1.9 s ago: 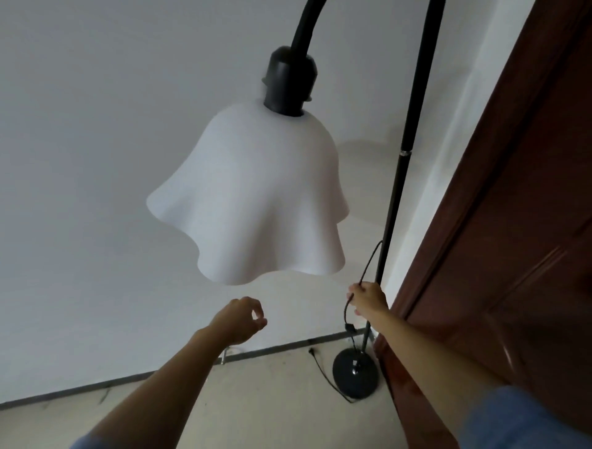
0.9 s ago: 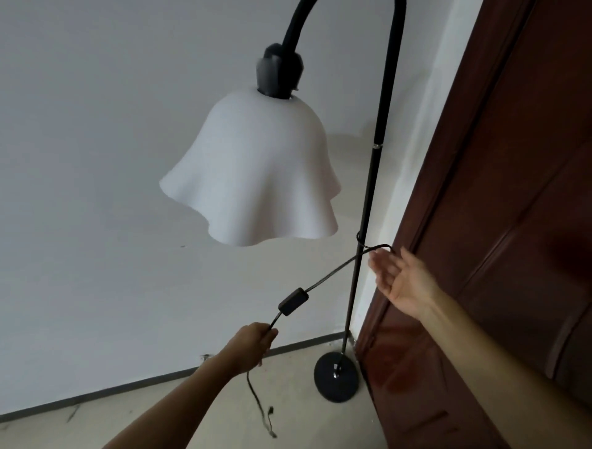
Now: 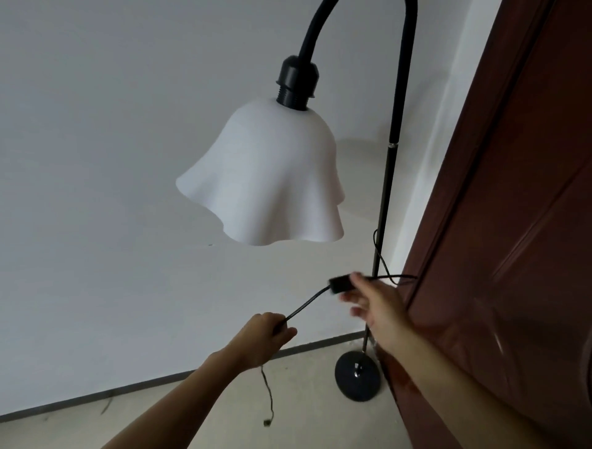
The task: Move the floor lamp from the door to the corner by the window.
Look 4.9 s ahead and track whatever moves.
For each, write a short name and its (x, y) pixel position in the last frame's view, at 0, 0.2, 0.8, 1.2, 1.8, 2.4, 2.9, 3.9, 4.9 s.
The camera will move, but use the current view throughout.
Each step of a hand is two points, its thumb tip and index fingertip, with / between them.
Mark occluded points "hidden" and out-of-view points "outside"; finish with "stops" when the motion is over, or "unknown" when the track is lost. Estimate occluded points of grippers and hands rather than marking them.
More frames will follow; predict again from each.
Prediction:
black floor lamp with white shade: (393, 147) (393, 147) (393, 147) (393, 147) (393, 147) (338, 155) (130, 188) outside outside
black power cord: (319, 294) (330, 291) (280, 354) (291, 392) (298, 410) (332, 353) (176, 414) outside outside
left hand: (292, 328)/(274, 343) (264, 334)/(249, 356) (247, 347)/(248, 383) (199, 405)/outside (235, 354)/(228, 378) (261, 338)/(259, 359) (105, 427)/outside outside outside
right hand: (350, 276)/(344, 280) (422, 256)/(412, 258) (316, 327)/(306, 336) (393, 340)/(393, 335) (388, 289)/(389, 301) (320, 200)/(340, 215) (161, 239)/(187, 247) outside outside

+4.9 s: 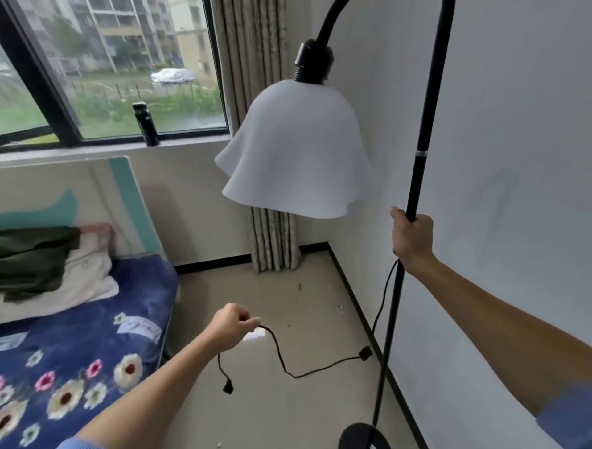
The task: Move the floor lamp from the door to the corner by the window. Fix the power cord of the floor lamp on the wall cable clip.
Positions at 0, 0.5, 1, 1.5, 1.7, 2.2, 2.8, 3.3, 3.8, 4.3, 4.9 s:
black floor lamp with white shade: (421, 156) (354, 124) (330, 110) (309, 118) (305, 119) (306, 125) (303, 207) stops
black power cord: (310, 373) (290, 248) (270, 187) (281, 173) (279, 170) (282, 174) (286, 175) (302, 203) (320, 241) (335, 239) (333, 229)
left hand: (258, 320)/(250, 335) (257, 218)/(251, 223) (252, 169)/(247, 175) (260, 159)/(255, 164) (261, 162)/(258, 163) (265, 166)/(261, 164) (291, 188)/(289, 187) (317, 221)/(316, 224) (328, 255)/(329, 256) (334, 266)/(336, 266) (335, 258)/(335, 258)
right hand: (391, 210)/(407, 231) (329, 148)/(338, 156) (301, 120)/(307, 124) (293, 117)/(300, 120) (292, 116)/(298, 119) (290, 127)/(294, 131) (331, 193)/(332, 197) (343, 237)/(343, 242) (340, 274)/(340, 278) (352, 267)/(351, 271) (351, 247)/(347, 247)

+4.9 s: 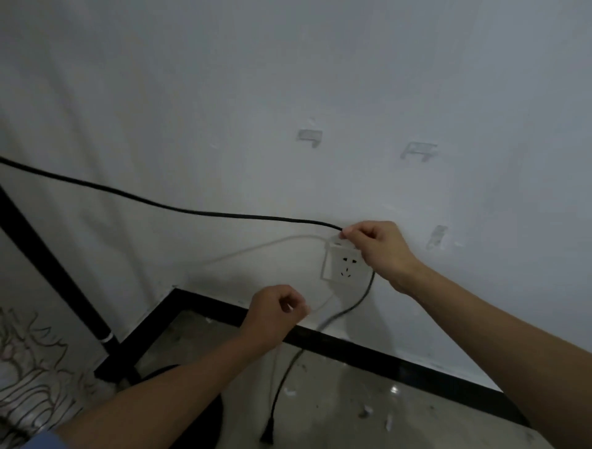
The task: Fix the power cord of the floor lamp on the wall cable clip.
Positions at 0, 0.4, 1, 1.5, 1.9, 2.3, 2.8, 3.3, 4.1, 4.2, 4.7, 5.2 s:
black power cord: (231, 216) (216, 186) (215, 169) (202, 133) (235, 153) (279, 140) (294, 137) (302, 136) (317, 139) stops
left hand: (307, 306)/(303, 307) (281, 184)/(274, 163) (275, 162)/(278, 172) (257, 120)/(259, 122) (272, 156)/(263, 127) (325, 209)/(341, 196) (377, 181)/(355, 214) (367, 149)/(357, 186) (406, 188)/(412, 182) (429, 197)/(430, 199) (443, 203)/(430, 213) (446, 200)/(421, 211)
right hand: (346, 229)/(338, 239) (346, 202)/(344, 210) (323, 116)/(327, 119) (330, 143)/(327, 156) (352, 228)/(344, 247) (369, 240)/(372, 259) (453, 136)/(451, 136) (440, 167)/(446, 183) (456, 248)/(471, 266) (444, 252)/(466, 270) (432, 246)/(436, 265) (450, 251)/(451, 264)

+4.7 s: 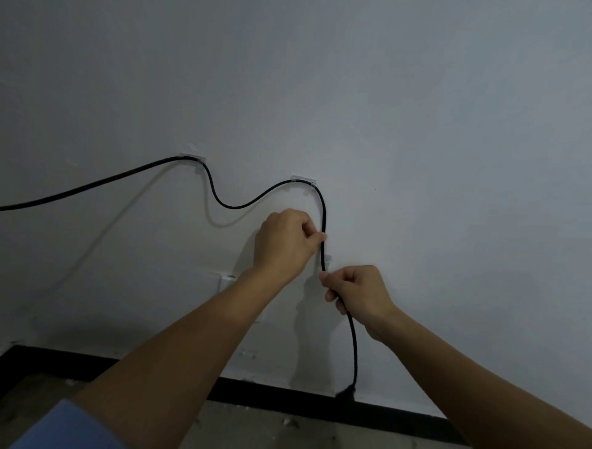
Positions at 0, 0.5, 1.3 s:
left hand: (326, 232)/(315, 241) (329, 229)/(309, 240) (248, 257)/(234, 268)
right hand: (320, 273)/(324, 292) (336, 277)/(337, 289) (310, 283)/(308, 305)

